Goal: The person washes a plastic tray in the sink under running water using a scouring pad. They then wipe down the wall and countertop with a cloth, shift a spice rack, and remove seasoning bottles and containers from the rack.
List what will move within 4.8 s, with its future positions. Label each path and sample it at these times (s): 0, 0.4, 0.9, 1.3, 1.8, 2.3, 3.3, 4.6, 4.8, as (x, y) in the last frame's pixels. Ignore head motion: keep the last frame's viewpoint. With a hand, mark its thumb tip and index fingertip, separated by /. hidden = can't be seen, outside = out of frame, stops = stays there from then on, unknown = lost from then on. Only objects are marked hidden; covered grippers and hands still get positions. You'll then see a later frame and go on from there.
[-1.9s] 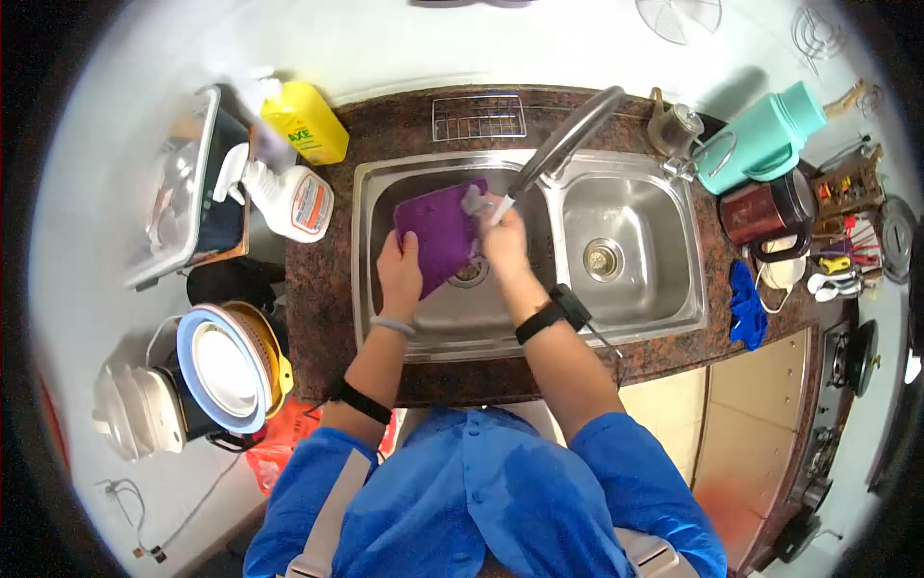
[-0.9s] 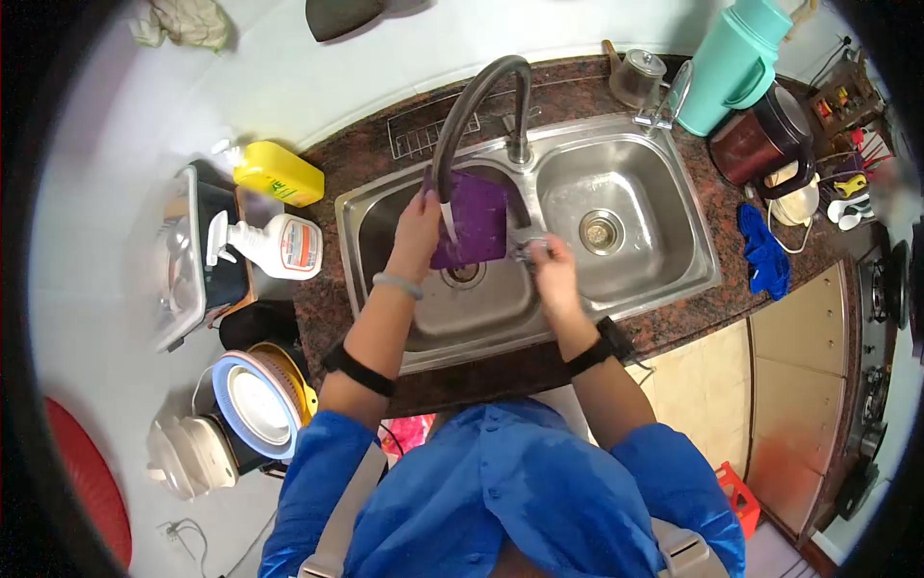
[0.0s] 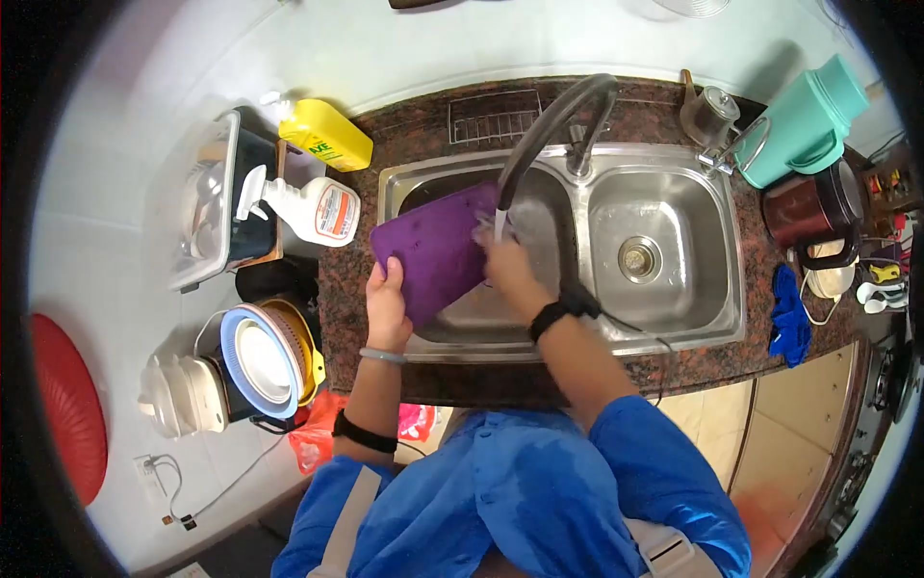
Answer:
purple plastic tray: (436, 250) (412, 262) (417, 273) (413, 290) (353, 334) (448, 384) (838, 440) (743, 350) (739, 350)
gray scouring pad: (488, 230) (492, 164) (511, 106) stops
curved steel faucet spout: (560, 111) (560, 111) (560, 111) (565, 147) (570, 93) stops
left hand: (393, 256)/(401, 242) (355, 283)/(363, 270) (366, 286)/(369, 272) (389, 345)/(393, 322) (343, 385)/(352, 367) (375, 388)/(390, 379) (831, 424)/(835, 395) (737, 381)/(726, 382) (738, 382)/(720, 383)
right hand: (487, 254)/(483, 245) (492, 143)/(506, 140) (628, 133)/(622, 135) (614, 116)/(588, 119) (629, 247)/(616, 243) (726, 418)/(714, 399) (838, 460)/(840, 453) (900, 306)/(911, 295) (900, 312)/(912, 299)

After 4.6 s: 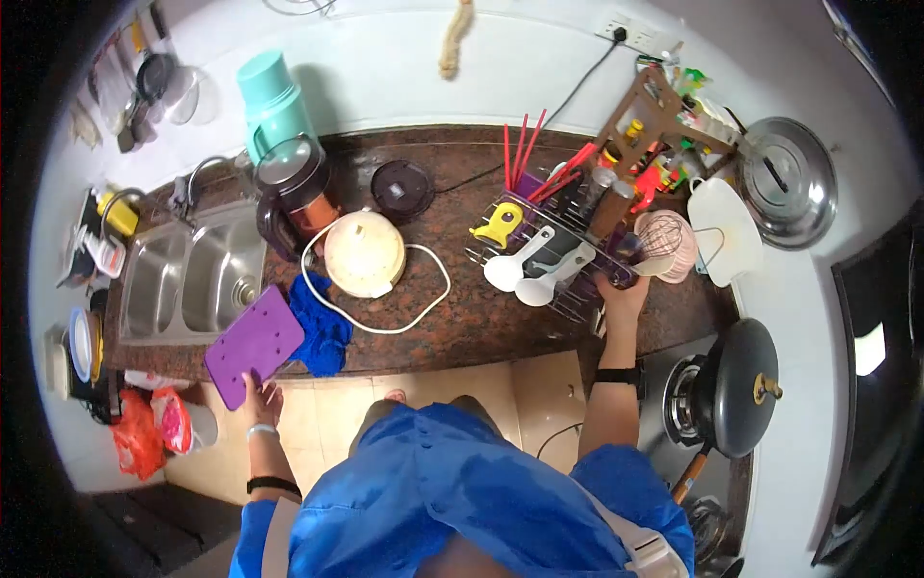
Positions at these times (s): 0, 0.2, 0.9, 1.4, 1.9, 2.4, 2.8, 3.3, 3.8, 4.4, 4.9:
wire utensil rack with utensils: (552, 243) (569, 245) (577, 250) (661, 272) (678, 259) stops
blue cloth: (321, 327) (321, 327) (321, 327) (321, 317) (296, 305) (430, 221) (581, 24) (533, 86) (453, 129) (489, 110) outside
wooden-handled bottle brush: (455, 36) (455, 36) (455, 36) (455, 36) (455, 36) (455, 36) (455, 36) (455, 36) (455, 36) (455, 36) outside
left hand: (242, 371)/(261, 382) (243, 372)/(263, 384) (243, 373)/(266, 385) (330, 356)/(297, 317) (268, 293)/(271, 285) (370, 220)/(369, 184) (370, 224)/(362, 209) (356, 241)/(342, 231) (332, 292)/(319, 275) (352, 244)/(344, 240) (297, 301)/(294, 297)
right hand: (596, 273)/(633, 247) (603, 281)/(649, 254) (624, 293)/(634, 274) (689, 321)/(713, 296) (642, 329)/(652, 327) (466, 172)/(459, 173) (573, 9)/(592, 4) (536, 74)/(565, 64) (474, 112)/(496, 111) (452, 105)/(444, 84) outside

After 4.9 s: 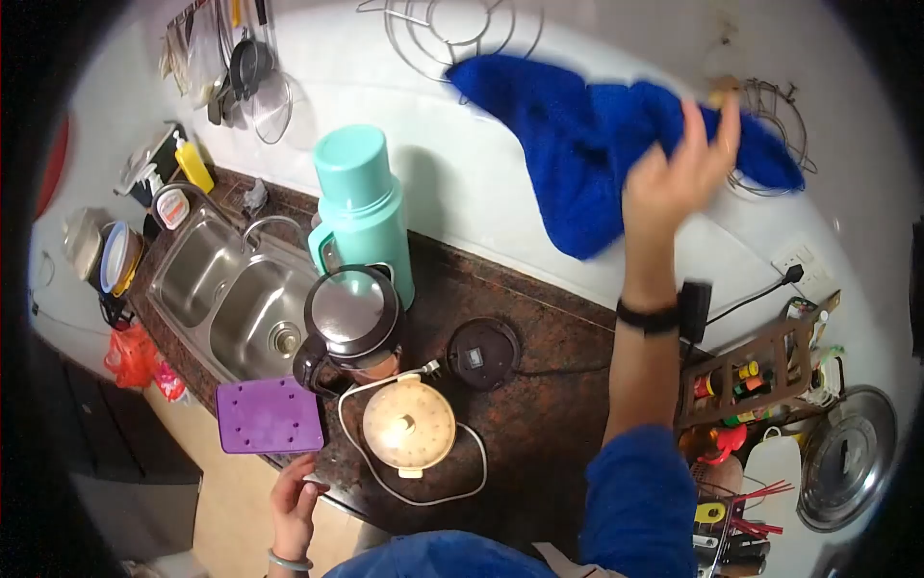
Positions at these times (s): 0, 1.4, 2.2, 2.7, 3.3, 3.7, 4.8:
blue cloth: (599, 144) (538, 283) (600, 193) (520, 253) (702, 333) (627, 315) (771, 257)
wooden-handled bottle brush: (722, 92) (683, 190) (568, 108) (671, 178) stops
left hand: (313, 483)/(312, 466) (251, 477)/(250, 460) (276, 475)/(278, 452) (284, 471)/(283, 454) (311, 455)/(309, 435) (365, 461)/(355, 429) (369, 462)/(364, 428)
right hand: (667, 135)/(687, 93) (518, 283)/(526, 272) (582, 175)/(582, 182) (501, 261)/(494, 236) (699, 318)/(713, 320) (619, 311)/(631, 292) (785, 231)/(791, 231)

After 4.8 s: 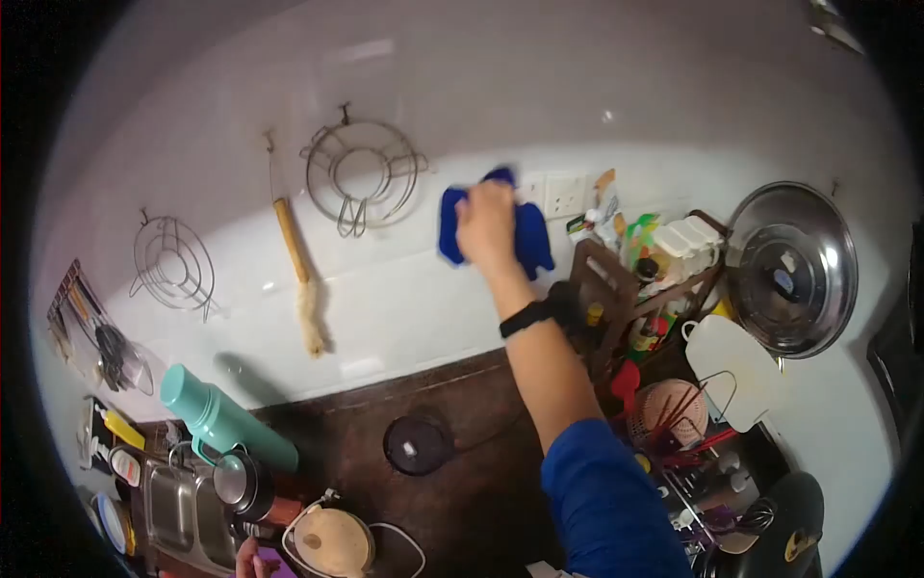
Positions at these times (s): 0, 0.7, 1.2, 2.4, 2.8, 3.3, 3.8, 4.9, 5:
blue cloth: (495, 224) (599, 71) (267, 63) (390, 520) (498, 449) (444, 387) (448, 431) (572, 493) (586, 487)
round black kettle base: (417, 444) (417, 444) (417, 444) (417, 444) (414, 440) (360, 403) (335, 399) (397, 437) (397, 437)
left hand: (258, 557)/(251, 540) (250, 560)/(244, 546) outside outside/(344, 576) (438, 481)/(428, 444) (344, 401)/(349, 392) (310, 396)/(320, 388) (588, 383)/(578, 349) (611, 364)/(599, 334)
right hand: (460, 203)/(471, 194) (568, 52)/(591, 36) (231, 93)/(225, 67) (438, 533)/(432, 517) (525, 451)/(538, 433) (453, 404)/(456, 388) (488, 440)/(487, 429) (566, 521)/(570, 507) (574, 517)/(579, 502)

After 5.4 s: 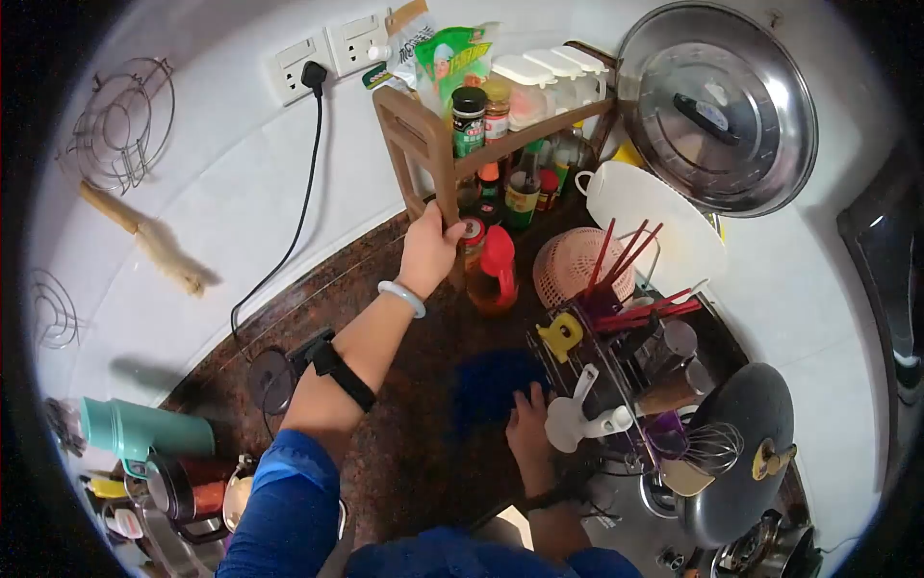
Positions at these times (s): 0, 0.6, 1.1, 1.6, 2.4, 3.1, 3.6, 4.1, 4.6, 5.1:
blue cloth: (497, 387) (500, 384) (498, 380) (495, 385) (470, 407) (470, 407) (470, 407) (470, 407) (470, 407) (487, 383)
brown spice rack with seasonings: (502, 152) (500, 152) (475, 163) (450, 182) (417, 208) (353, 271) (320, 324) (273, 375) (274, 371) (236, 394)
clear egg cooker lid: (240, 500) (240, 500) (240, 500) (240, 500) (240, 500) (240, 500) (240, 500) (235, 521) (260, 572) (260, 572)
oil jug with red lid: (494, 270) (494, 270) (494, 270) (494, 270) (507, 268) (527, 259) (529, 270) stops
left hand: (461, 225)/(447, 210) (453, 231)/(436, 218) (413, 250)/(401, 232) (386, 286)/(369, 267) (339, 332)/(323, 314) (288, 398)/(273, 384) (277, 469)/(269, 460) (252, 500)/(241, 488) (253, 495)/(241, 491) (281, 549)/(234, 524)
right hand: (515, 411)/(518, 393) (517, 410)/(519, 392) (514, 407)/(519, 386) (480, 419)/(501, 387) (415, 350)/(451, 307) (479, 293)/(523, 257) (446, 279)/(479, 237) (385, 320)/(394, 294) (417, 320)/(412, 296) (470, 402)/(474, 375)

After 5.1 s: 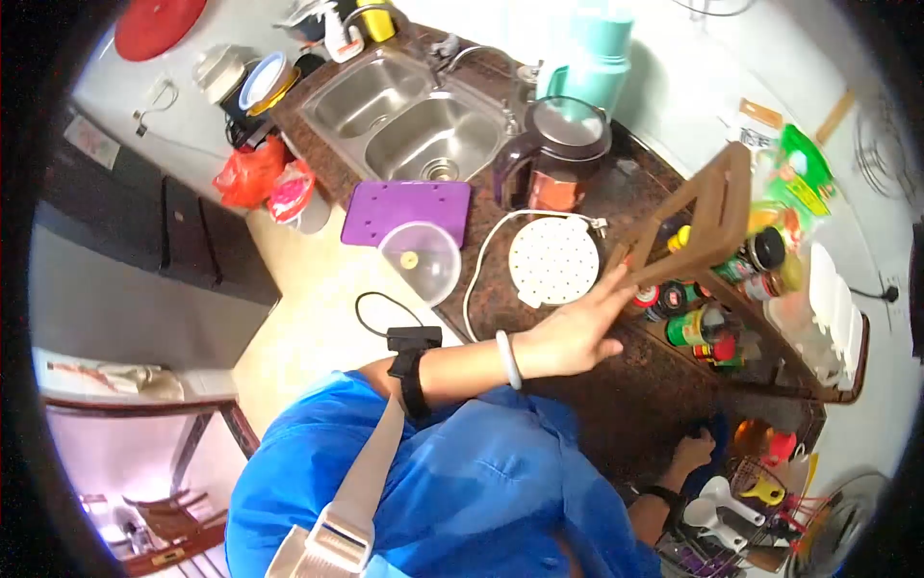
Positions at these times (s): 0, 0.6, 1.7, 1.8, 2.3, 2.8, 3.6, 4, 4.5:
blue cloth: (707, 445) (737, 429) (824, 377) (839, 399) (803, 437) (796, 411) (788, 417) (787, 370) (747, 384)
brown spice rack with seasonings: (744, 275) (740, 296) stops
left hand: (613, 346)/(634, 283) (375, 259)/(361, 243) (542, 267)/(555, 222) (610, 288)/(607, 248) (565, 282)/(561, 242) (589, 281)/(589, 252) (610, 285)/(604, 274) (608, 282)/(611, 251) (600, 279)/(613, 247)
right hand: (686, 434)/(705, 430) (767, 446)/(773, 448) (826, 388)/(826, 395) (843, 403)/(840, 406) (804, 422)/(807, 432) (790, 388)/(790, 393) (779, 393)/(779, 401) (769, 363)/(777, 348) (716, 395)/(719, 387)

